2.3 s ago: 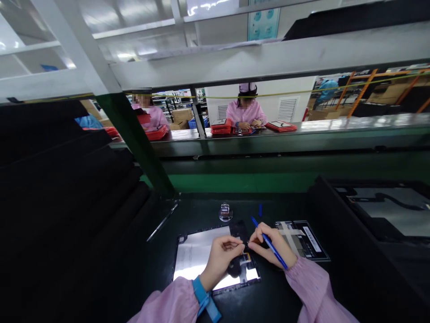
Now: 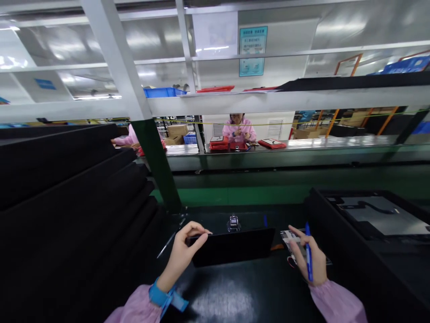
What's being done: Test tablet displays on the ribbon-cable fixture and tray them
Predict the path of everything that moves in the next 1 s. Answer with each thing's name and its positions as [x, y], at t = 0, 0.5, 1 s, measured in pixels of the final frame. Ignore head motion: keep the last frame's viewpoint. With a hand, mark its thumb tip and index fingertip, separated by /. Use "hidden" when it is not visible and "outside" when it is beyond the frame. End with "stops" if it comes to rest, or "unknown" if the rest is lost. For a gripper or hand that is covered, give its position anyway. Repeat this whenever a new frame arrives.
blue pen: [308, 252] [279, 247] [276, 252]
left hand: [206, 231]/[201, 232] [200, 233]/[199, 224] [210, 246]/[198, 231]
right hand: [290, 237]/[298, 247] [261, 236]/[270, 247] [256, 256]/[266, 251]

